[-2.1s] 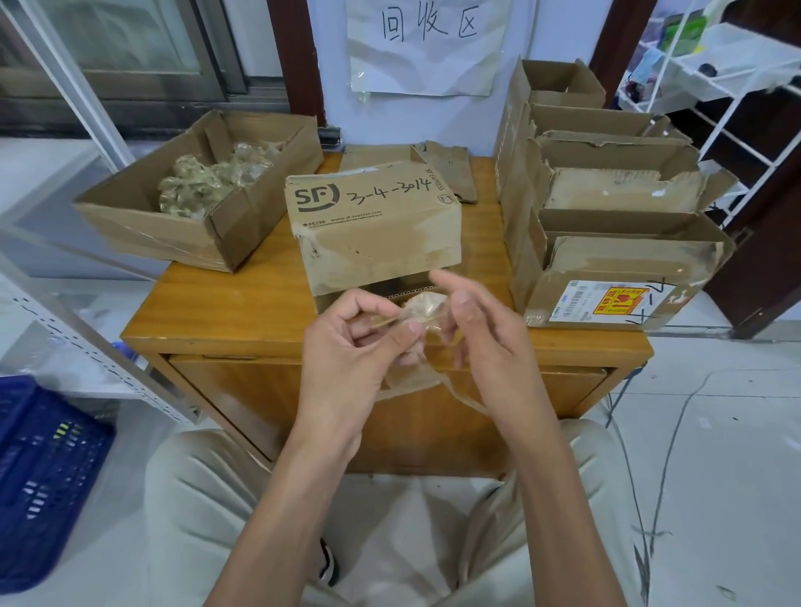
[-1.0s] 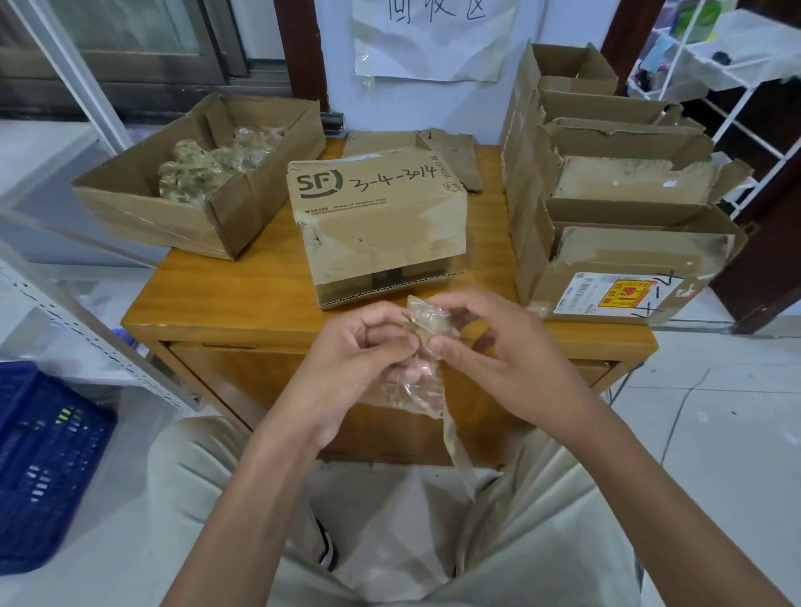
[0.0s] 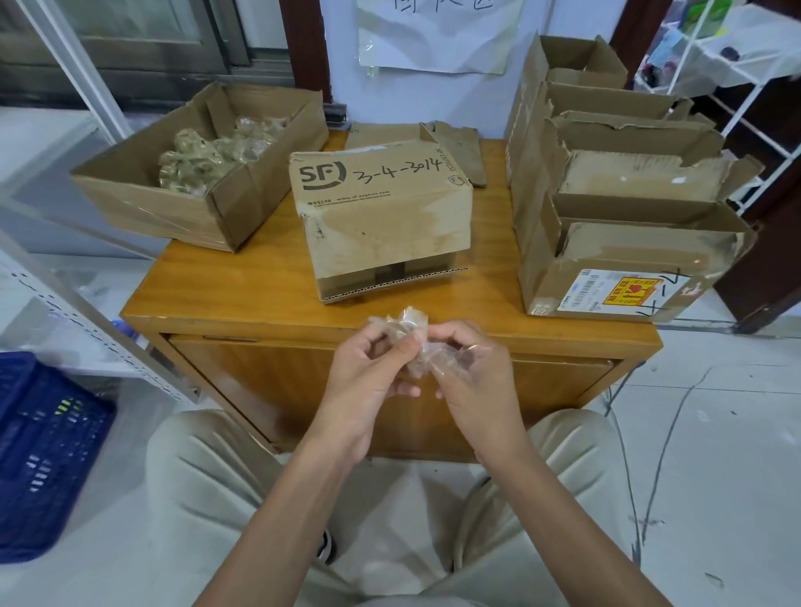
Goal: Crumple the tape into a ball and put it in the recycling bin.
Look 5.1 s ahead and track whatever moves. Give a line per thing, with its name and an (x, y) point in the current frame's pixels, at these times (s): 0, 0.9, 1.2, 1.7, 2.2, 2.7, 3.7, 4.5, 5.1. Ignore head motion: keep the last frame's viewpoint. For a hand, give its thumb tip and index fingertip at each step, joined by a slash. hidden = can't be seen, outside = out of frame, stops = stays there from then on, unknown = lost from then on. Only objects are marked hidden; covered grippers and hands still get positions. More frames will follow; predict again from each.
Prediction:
clear packing tape wad: (418, 342) (415, 351) (402, 376) (422, 356) (417, 330) (420, 321) (403, 295) (260, 214) (174, 117)
left hand: (423, 337)/(420, 334) (423, 327)/(453, 341) (419, 342)/(458, 351) (420, 365)/(418, 347) (417, 334)/(421, 328) (424, 331)/(424, 316) (413, 314)/(393, 315) (250, 186)/(232, 223) (80, 163)/(116, 156)
right hand: (423, 343)/(416, 333) (434, 338)/(433, 316) (406, 365)/(405, 347) (438, 343)/(439, 349) (430, 344)/(431, 344) (435, 348)/(440, 328) (412, 325)/(409, 325) (241, 239)/(255, 203) (155, 126)/(213, 128)

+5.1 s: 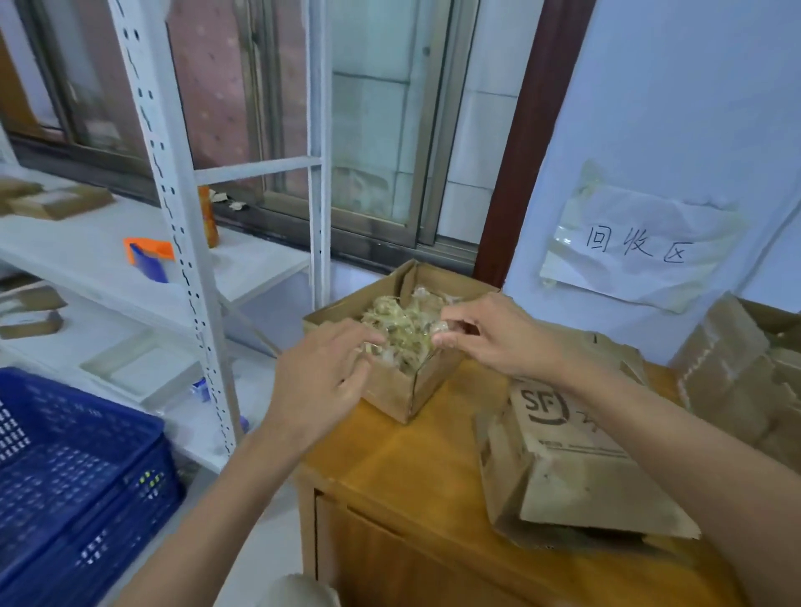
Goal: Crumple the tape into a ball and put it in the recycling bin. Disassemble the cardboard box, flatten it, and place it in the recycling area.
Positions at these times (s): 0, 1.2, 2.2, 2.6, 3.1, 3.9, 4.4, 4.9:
SF cardboard box marked 3-4-3014: (576, 444) (576, 444) (625, 479) (638, 481) (648, 492) (641, 518) (585, 524) (597, 558)
open cardboard bin of tape scraps: (400, 335) (435, 344) (546, 406) stops
left hand: (361, 351)/(382, 346) (453, 376)/(452, 362) (545, 441)/(565, 436) (668, 528)/(565, 444) (589, 446)/(584, 467) (523, 537)/(527, 542) (527, 463)/(548, 486) (576, 495)/(560, 495)
right hand: (427, 337)/(465, 344) (480, 362)/(473, 345) (687, 577)/(703, 471) (745, 475)/(736, 474) (687, 481)/outside outside (755, 588)/(748, 529) outside/(771, 606)

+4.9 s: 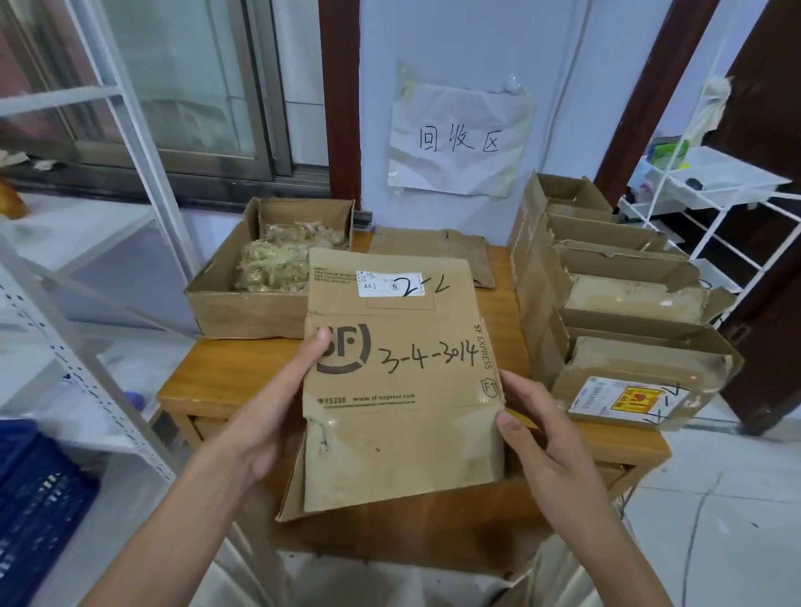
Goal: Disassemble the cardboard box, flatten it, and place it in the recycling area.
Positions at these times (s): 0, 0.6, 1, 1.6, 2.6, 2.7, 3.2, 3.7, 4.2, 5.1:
SF cardboard box marked 3-4-3014: (400, 382) (451, 334) (474, 335) (350, 387) (371, 332) (398, 239) (441, 179) (432, 246) (431, 255) (437, 259)
left hand: (341, 328)/(362, 343) (428, 463)/(365, 276) (458, 426)/(374, 256) (231, 347)/(253, 362) (286, 331)/(270, 270) (317, 231)/(298, 179) (414, 172)/(384, 138) (436, 245)/(422, 242) (434, 265)/(430, 246) (439, 268)/(433, 249)
right hand: (501, 411)/(495, 368) (576, 261)/(534, 298) (530, 280)/(487, 316) (449, 374)/(489, 340) (488, 317)/(513, 280) (507, 246)/(531, 211) (504, 185)/(514, 175) (461, 245)/(476, 234) (457, 259)/(468, 247) (460, 264)/(465, 275)

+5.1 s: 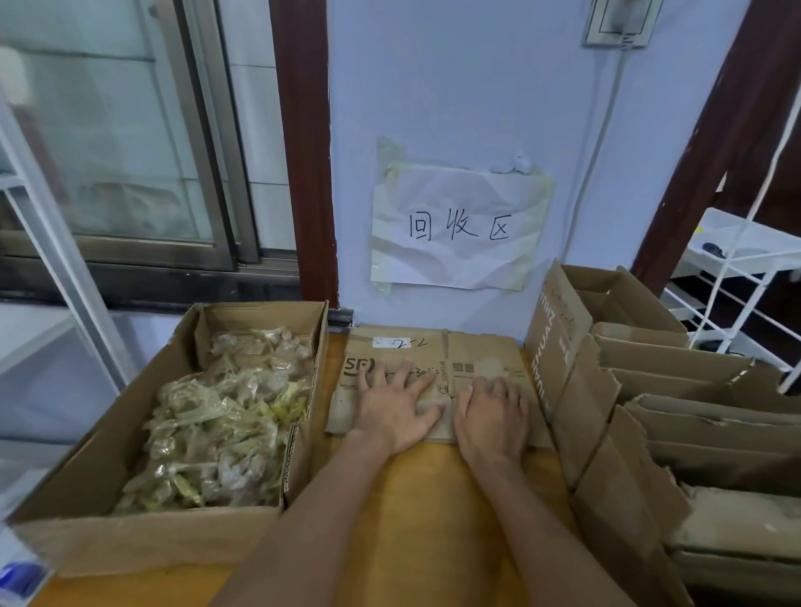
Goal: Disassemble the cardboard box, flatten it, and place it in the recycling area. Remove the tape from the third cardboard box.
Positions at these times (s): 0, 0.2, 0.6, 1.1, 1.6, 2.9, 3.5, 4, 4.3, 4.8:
SF cardboard box marked 3-4-3014: (438, 382) (440, 385) (441, 385) (441, 373) (442, 374) (447, 396) stops
cardboard box with yellow fragile stickers: (738, 582) (738, 582) (738, 582) (738, 582) (738, 582) outside outside outside outside outside
left hand: (441, 400)/(432, 366) (444, 400)/(434, 366) (445, 402)/(436, 368) (444, 389)/(435, 360) (440, 384)/(415, 354) outside outside outside outside outside
right hand: (470, 392)/(476, 400) (470, 389)/(477, 398) (470, 395)/(479, 400) (455, 391)/(477, 377) (455, 393)/(478, 378) outside outside outside outside unknown

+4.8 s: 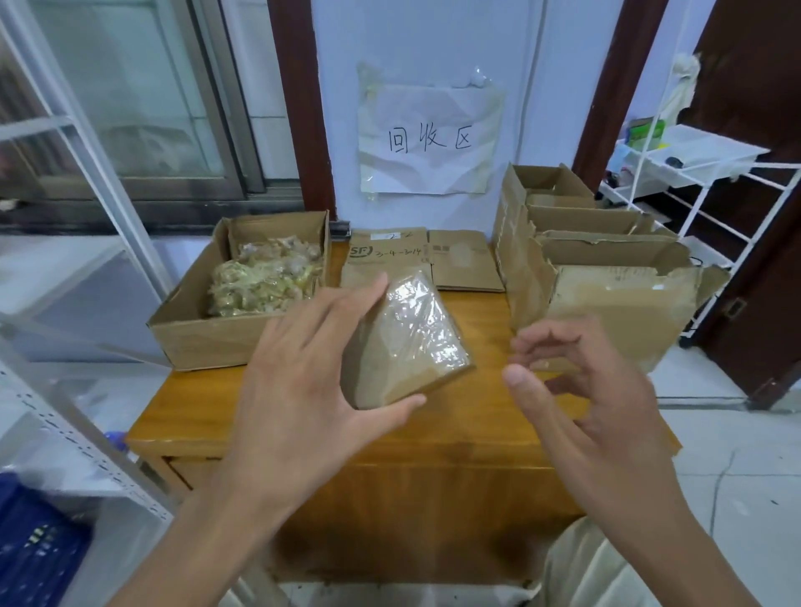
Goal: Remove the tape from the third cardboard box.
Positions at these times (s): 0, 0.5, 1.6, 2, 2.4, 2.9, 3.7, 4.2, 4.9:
cardboard box with yellow fragile stickers: (400, 340) (435, 382) (444, 385) (448, 394) (447, 399) (444, 409) (467, 487) (456, 477) (496, 479)
left hand: (425, 406)/(377, 278) (463, 446)/(421, 325) (473, 449)/(437, 330) (471, 460)/(440, 334) (477, 463)/(448, 340) (472, 475)/(440, 350) (520, 447)/(491, 391) (483, 374)/(435, 389) (482, 348)/(414, 375)
right hand: (511, 358)/(522, 341) (485, 400)/(509, 394) (487, 398)/(523, 403) (517, 394)/(535, 430) (492, 406)/(547, 432) (525, 386)/(530, 432) (525, 409)/(561, 449) (497, 369)/(501, 388) (490, 335)/(485, 351)

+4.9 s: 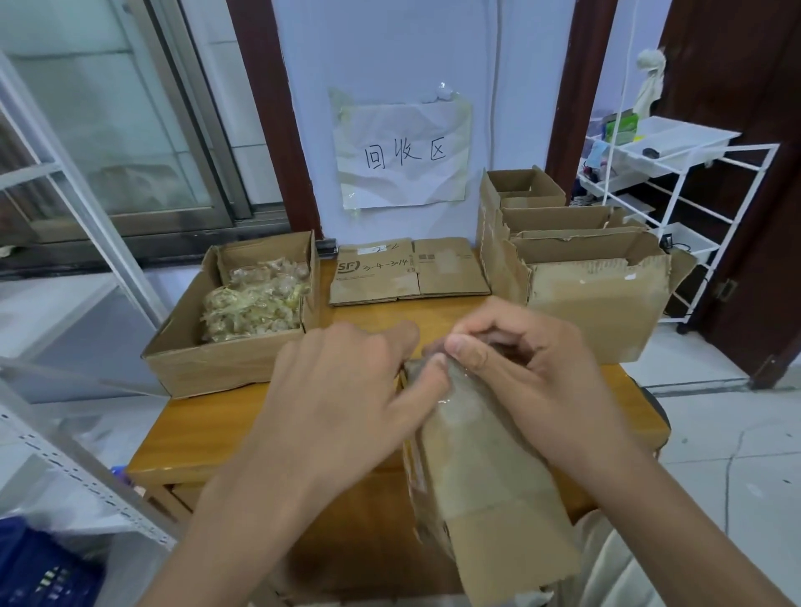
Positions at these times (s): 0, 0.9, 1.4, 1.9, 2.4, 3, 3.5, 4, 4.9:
cardboard box with yellow fragile stickers: (482, 476) (474, 441) (468, 444) (476, 444) (469, 444) (450, 418) (455, 366) (472, 359) (463, 357)
left hand: (444, 350)/(383, 381) (418, 356)/(394, 397) (418, 336)/(383, 370) (431, 358)/(399, 387) (435, 358)/(393, 394) (383, 313)/(373, 361) (389, 323)/(397, 368) (428, 333)/(423, 356) (417, 334)/(384, 346)
right hand: (453, 337)/(451, 352) (441, 324)/(449, 336) (434, 331)/(442, 343) (442, 326)/(448, 340) (436, 327)/(441, 338) (427, 300)/(434, 311) (384, 293)/(384, 261) (417, 308)/(403, 272) (415, 307)/(400, 274)

